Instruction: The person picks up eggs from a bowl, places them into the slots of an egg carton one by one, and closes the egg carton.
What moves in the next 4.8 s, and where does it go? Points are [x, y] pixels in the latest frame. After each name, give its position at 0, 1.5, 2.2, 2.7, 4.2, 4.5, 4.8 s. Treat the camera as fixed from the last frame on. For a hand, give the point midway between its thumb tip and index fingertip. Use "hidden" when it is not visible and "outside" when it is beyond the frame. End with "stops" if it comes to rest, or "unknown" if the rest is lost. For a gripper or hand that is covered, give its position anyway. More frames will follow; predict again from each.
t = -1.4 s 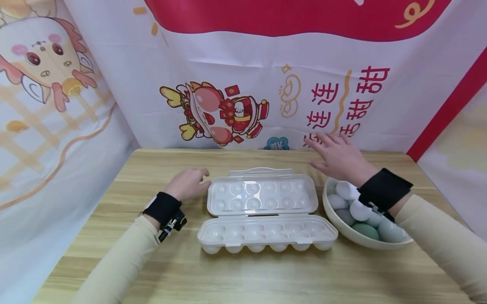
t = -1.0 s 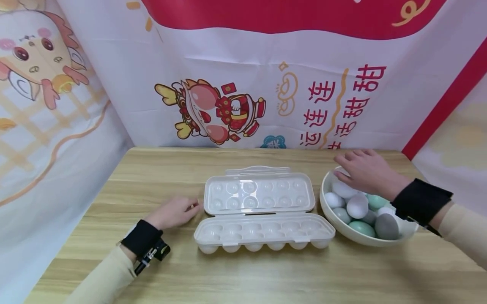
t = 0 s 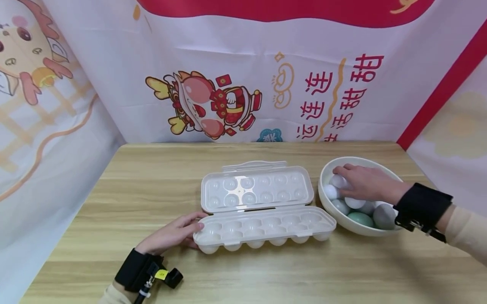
white plastic egg carton: [262, 209] [252, 202] stops
white egg: [340, 182] [340, 188] [335, 185] [329, 178] [237, 209] [223, 214] [206, 217]
left hand: [205, 222] [195, 215] stops
right hand: [331, 184] [332, 195] [332, 189] [323, 180] [232, 211] [219, 214] [203, 217]

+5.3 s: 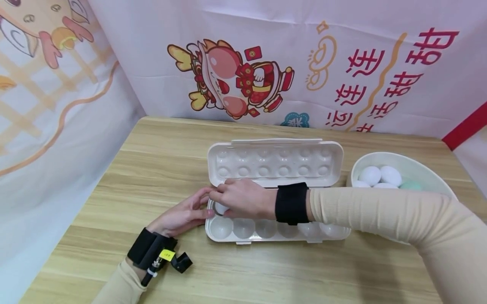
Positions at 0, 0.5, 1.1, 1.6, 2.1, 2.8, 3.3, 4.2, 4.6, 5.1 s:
white egg: [403, 211] [403, 211] [403, 211] [403, 211] [403, 211] [403, 211] [397, 215] [378, 200] [353, 197] [307, 202]
right hand: [215, 206] [214, 208] [223, 205] [257, 194] [301, 173] [359, 203] [379, 221] [361, 206] [338, 201] [291, 200]

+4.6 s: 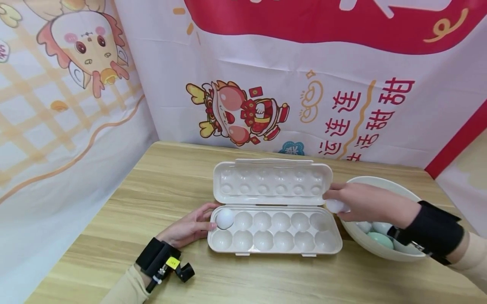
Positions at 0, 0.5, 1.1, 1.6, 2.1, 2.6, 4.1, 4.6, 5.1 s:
white egg: [336, 204] [298, 207] [259, 219] [247, 221] [243, 222] stops
right hand: [326, 210] [286, 208] [253, 221] [241, 224] [236, 223] [236, 222] [260, 214] [270, 212] [278, 207]

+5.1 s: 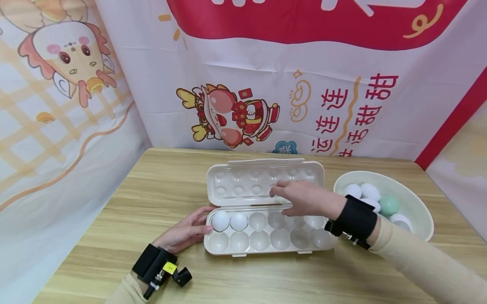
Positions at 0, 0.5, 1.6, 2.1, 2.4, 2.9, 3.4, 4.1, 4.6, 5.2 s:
right hand: [272, 207] [283, 199] [318, 182] [328, 181] [334, 185] [337, 187] [338, 192] [333, 201] stops

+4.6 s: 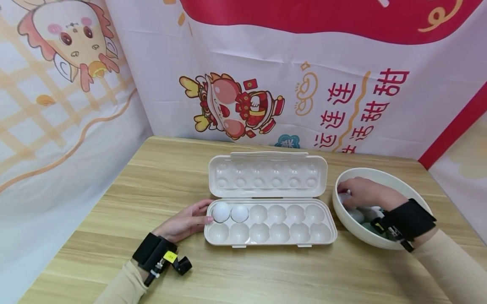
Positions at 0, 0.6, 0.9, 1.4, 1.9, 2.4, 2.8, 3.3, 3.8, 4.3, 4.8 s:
white egg: [345, 198] [346, 197] [347, 194] [346, 187] [333, 182] [317, 189] [304, 193] [290, 200] [270, 207] [259, 211] [258, 212]
right hand: [335, 199] [336, 199] [338, 195] [339, 188] [327, 186] [311, 191] [299, 195] [285, 202] [266, 208] [257, 213] [255, 214]

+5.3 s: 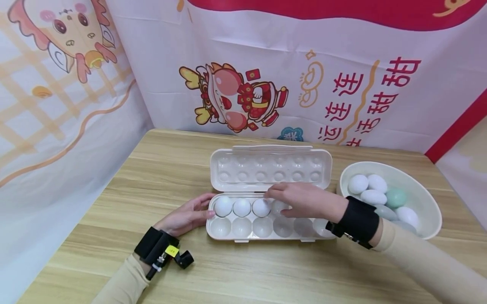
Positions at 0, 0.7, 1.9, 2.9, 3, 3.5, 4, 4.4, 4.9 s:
white egg: [373, 197] [373, 197] [373, 197] [369, 194] [369, 195] [370, 195] [370, 194] [371, 190] [369, 179]
right hand: [269, 207] [295, 203] [338, 187] [356, 201] [357, 201] [359, 198] [359, 197] [359, 196] [360, 185]

